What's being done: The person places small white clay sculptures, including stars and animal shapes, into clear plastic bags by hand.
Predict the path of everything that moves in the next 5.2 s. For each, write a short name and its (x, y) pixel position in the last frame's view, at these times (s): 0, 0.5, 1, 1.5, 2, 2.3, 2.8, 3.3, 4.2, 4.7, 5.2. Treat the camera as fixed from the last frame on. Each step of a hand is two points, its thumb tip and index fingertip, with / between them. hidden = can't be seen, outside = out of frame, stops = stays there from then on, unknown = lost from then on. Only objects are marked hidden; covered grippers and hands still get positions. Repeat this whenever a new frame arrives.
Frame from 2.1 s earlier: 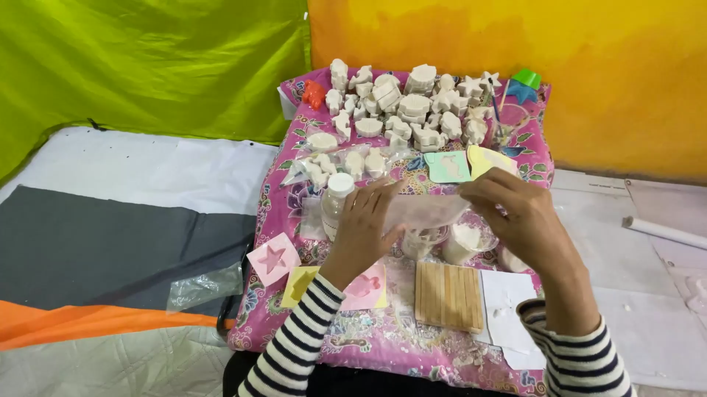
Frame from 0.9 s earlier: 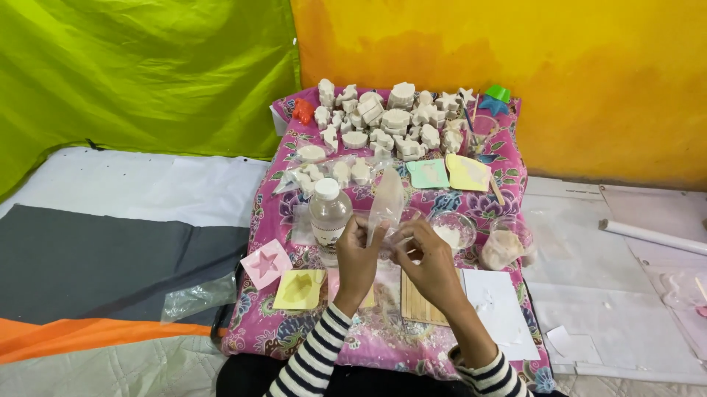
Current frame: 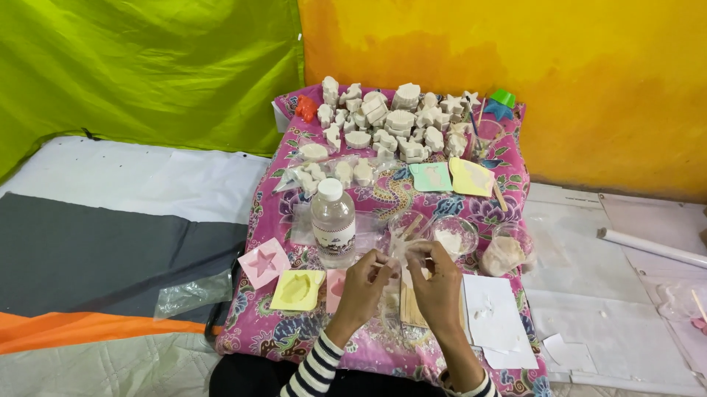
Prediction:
clear plastic bag: (400, 251) (391, 256) (393, 256) (383, 273) (391, 282) (381, 280) (380, 282) (380, 283) (383, 283) (389, 286) (400, 294)
left hand: (395, 266)/(395, 271) (371, 249)/(374, 260) (368, 255)/(365, 268) (383, 307)/(361, 275) (377, 303)/(364, 301) (368, 293)/(360, 297) (365, 293)/(362, 297) (365, 291)/(365, 290) (368, 294)/(365, 293) (374, 301)/(372, 302) (385, 300)/(388, 299)
right hand: (408, 258)/(409, 250) (411, 257)/(407, 246) (413, 256)/(413, 261) (378, 315)/(391, 267) (388, 308)/(396, 302) (399, 292)/(408, 297) (404, 302)/(402, 291) (403, 295)/(403, 298) (411, 301)/(402, 287) (409, 294)/(415, 300) (417, 303)/(419, 299)

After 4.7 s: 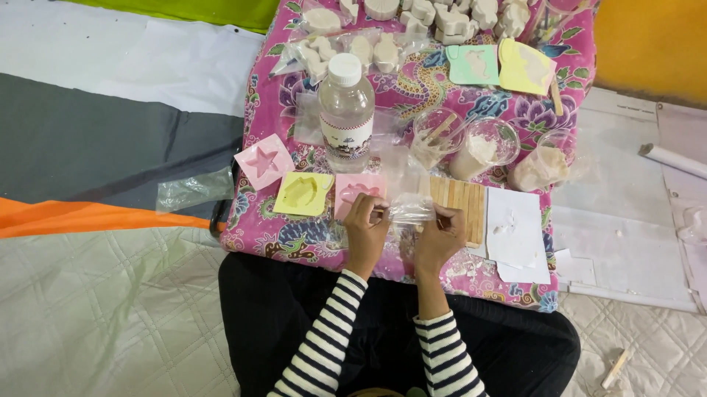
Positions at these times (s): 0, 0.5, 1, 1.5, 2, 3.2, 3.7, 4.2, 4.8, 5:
clear plastic bag: (407, 193) (416, 202) (406, 211) (411, 189) (407, 191) (418, 198) (407, 195) (413, 194) stops
left hand: (388, 208)/(386, 210) (400, 208)/(403, 207) (382, 199)/(384, 209) (406, 205)/(391, 208) (396, 208)/(391, 199) (424, 218)/(420, 215) (409, 205)/(414, 203) (411, 206)/(416, 201) (416, 209)/(416, 204) (401, 201)/(404, 198)
right hand: (428, 203)/(434, 210) (433, 213)/(437, 208) (432, 202)/(425, 208) (411, 206)/(422, 215) (423, 209)/(426, 208) (443, 219)/(449, 213) (428, 205)/(425, 207) (414, 201)/(428, 194) (415, 200)/(437, 190) (407, 200)/(423, 203)

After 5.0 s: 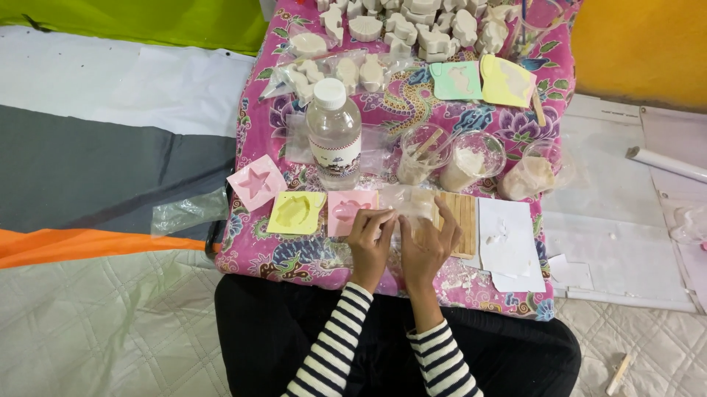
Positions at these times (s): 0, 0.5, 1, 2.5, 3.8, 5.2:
clear plastic bag: (407, 203) (380, 187) (385, 183) (389, 181) (392, 192) (397, 198)
white clay star: hidden outside outside outside (408, 199) (414, 196)
left hand: (392, 214)/(394, 212) (367, 191)/(366, 192) (373, 195)/(369, 190) (377, 192)/(374, 187) (390, 206)/(394, 190) (403, 230)/(391, 222)
right hand: (398, 213)/(414, 215) (421, 100)/(451, 77) outside outside (407, 224)/(420, 203) (414, 222)/(439, 205)

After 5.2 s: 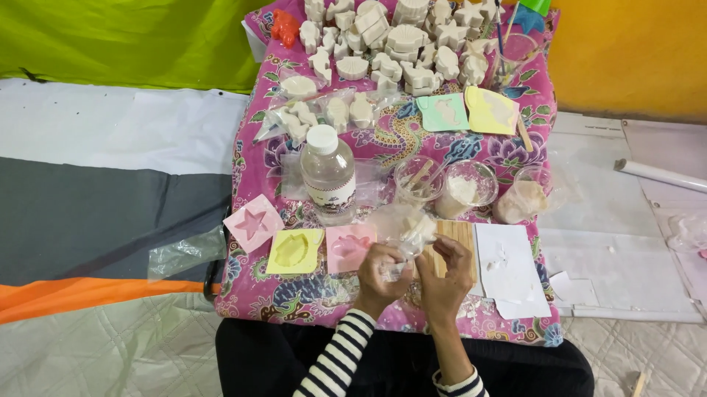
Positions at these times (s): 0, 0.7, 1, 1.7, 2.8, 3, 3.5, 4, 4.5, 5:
clear plastic bag: (400, 232) (381, 238) (378, 234) (387, 235) (404, 234) (404, 234) (402, 238) (399, 234) (401, 235) (407, 233)
white clay star: (416, 229) (397, 242) (397, 244) (401, 244) (409, 237) (412, 234) (410, 236) (403, 233) (408, 234) (416, 230)
left hand: (408, 263)/(395, 256) (386, 237)/(384, 221) (385, 243)/(385, 235) (390, 243)/(392, 238) (398, 262)/(404, 256) (402, 260)/(410, 255) (390, 250)/(401, 249) (391, 246)/(402, 252) (397, 246)/(404, 238) (396, 243)/(402, 242)
right hand: (418, 255)/(442, 237) (403, 262)/(425, 244) (395, 261)/(416, 242) (407, 256)/(416, 237) (424, 253)/(431, 259) (429, 250)/(431, 261) (423, 254)/(427, 259) (408, 256)/(421, 254) (416, 252)/(425, 255) (421, 251)/(423, 255)

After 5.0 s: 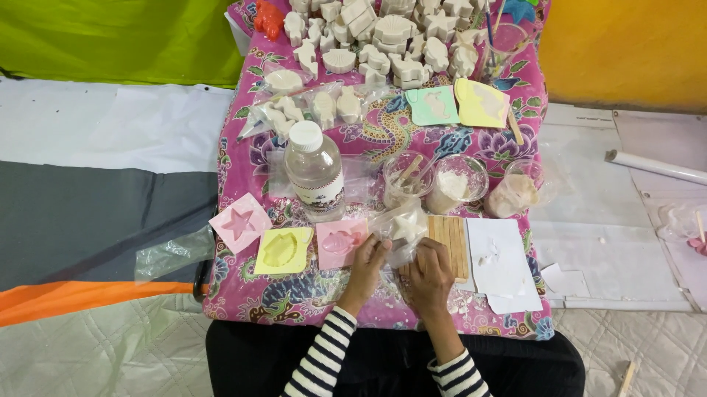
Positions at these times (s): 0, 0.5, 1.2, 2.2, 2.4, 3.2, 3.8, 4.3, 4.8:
clear plastic bag: (399, 230) (393, 234) (395, 239) (390, 241) (385, 240) (390, 242) (386, 239) (396, 241) (395, 240)
white clay star: (408, 227) (401, 233) (403, 238) (390, 229) (384, 228) (386, 234) (384, 233) (388, 238) (387, 241)
left hand: (387, 241)/(394, 240) (393, 243)/(392, 236) (382, 241)/(383, 244) (391, 245)/(386, 232) (392, 243)/(386, 229) (401, 255)/(389, 234) (394, 252)/(384, 235) (394, 249)/(390, 239) (399, 257)/(390, 247)
right hand: (413, 249)/(416, 252) (413, 248)/(411, 255) (419, 248)/(418, 259) (425, 248)/(424, 251) (418, 250)/(424, 248) (393, 257)/(399, 242) (402, 251)/(399, 238) (416, 240)/(410, 238) (412, 241)/(409, 237)

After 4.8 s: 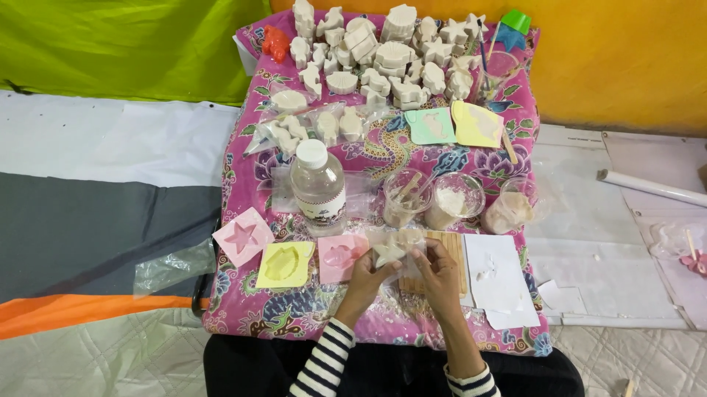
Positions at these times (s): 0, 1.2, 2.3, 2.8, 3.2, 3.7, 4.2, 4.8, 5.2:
clear plastic bag: (395, 250) (386, 248) (373, 245) (373, 239) (373, 234) (373, 229) (406, 242) stops
white clay star: (388, 251) (385, 247) (367, 242) (368, 238) (368, 235) (369, 230) (399, 243) stops
white clay star: (454, 32) (454, 32) (454, 32) (454, 32) (443, 30) (436, 65) (440, 163) (445, 191) (447, 202)
left hand: (399, 267)/(391, 258) (383, 259)/(376, 269) (366, 256)/(357, 242) unknown
right hand: (413, 252)/(409, 248) (413, 255)/(414, 244) (448, 55)/(447, 35) (429, 49)/(434, 24) (429, 44)/(431, 20) (440, 56)/(437, 46) (470, 160)/(454, 158) (475, 197)/(456, 186) (460, 220)/(462, 194)

